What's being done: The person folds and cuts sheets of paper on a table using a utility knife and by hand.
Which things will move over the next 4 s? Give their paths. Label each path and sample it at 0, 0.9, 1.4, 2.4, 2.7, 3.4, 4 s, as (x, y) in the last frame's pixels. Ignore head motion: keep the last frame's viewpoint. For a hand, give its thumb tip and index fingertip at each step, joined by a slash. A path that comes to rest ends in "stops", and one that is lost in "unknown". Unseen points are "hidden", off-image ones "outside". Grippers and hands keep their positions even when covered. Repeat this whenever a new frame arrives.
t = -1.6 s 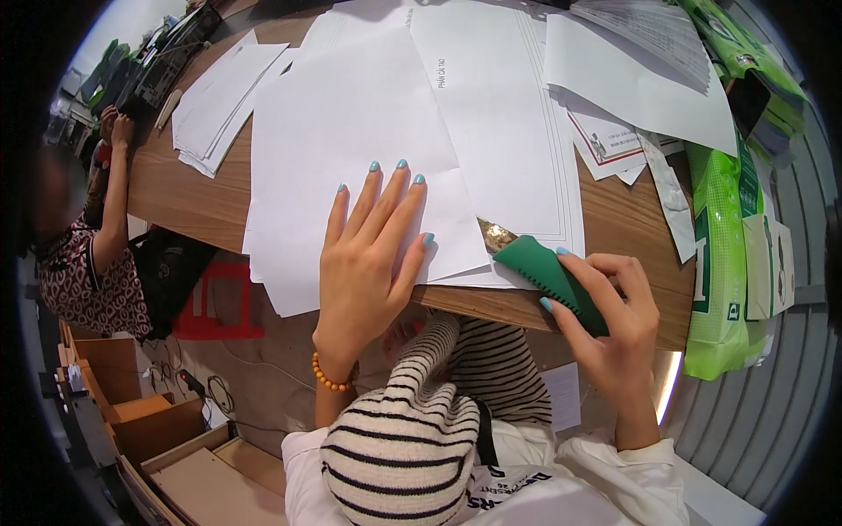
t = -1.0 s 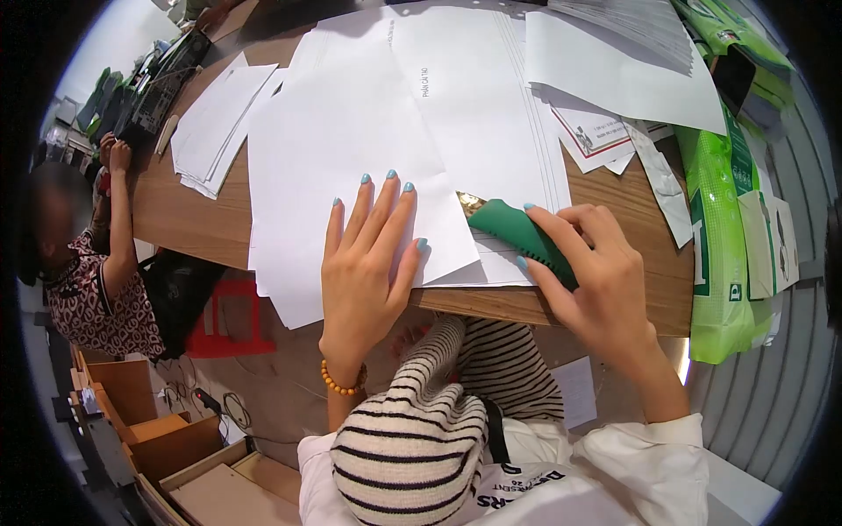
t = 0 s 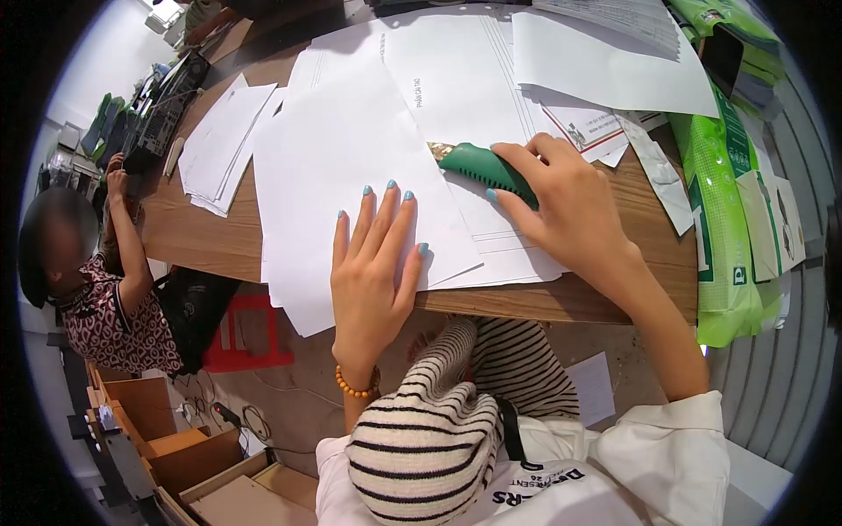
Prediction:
green utility knife: (484, 167) (418, 78) (416, 39) (424, 37) (439, 38) stops
folded white paper sheet: (355, 181) (355, 181) (355, 181) (355, 200) stops
left hand: (408, 249)/(411, 199) (413, 249)/(406, 200) (410, 250)/(406, 198) (338, 318)/(342, 294) (343, 318)/(344, 295) (345, 322)/(351, 295) (345, 316)/(350, 302)
right hand: (509, 195)/(510, 159) (450, 96)/(447, 70) (442, 63)/(451, 40) (422, 72)/(414, 59) (415, 80)/(403, 77) (417, 82)/(397, 82) (417, 82)/(393, 78)

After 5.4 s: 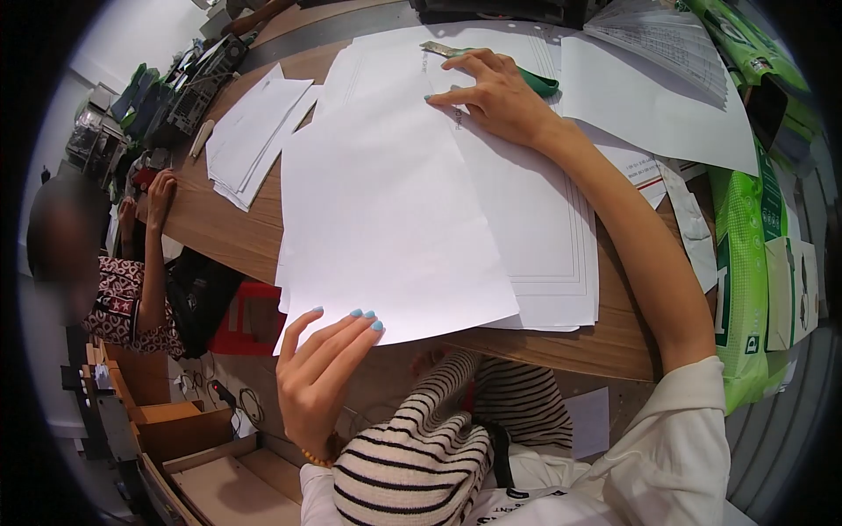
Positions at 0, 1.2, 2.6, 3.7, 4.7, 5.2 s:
folded white paper sheet: (389, 224) (381, 157) (398, 177) (421, 159) (427, 172) (399, 188)
left hand: (358, 346)/(370, 329) (339, 137)/(343, 131) (349, 124)/(357, 98) (333, 100)/(340, 97) (357, 144)/(358, 139) (346, 141)/(349, 140)
right hand: (458, 100)/(433, 100) (460, 68)/(438, 65) (399, 84)/(400, 73) (413, 41)/(418, 34) (337, 211)/(398, 234) (414, 106)/(462, 127)

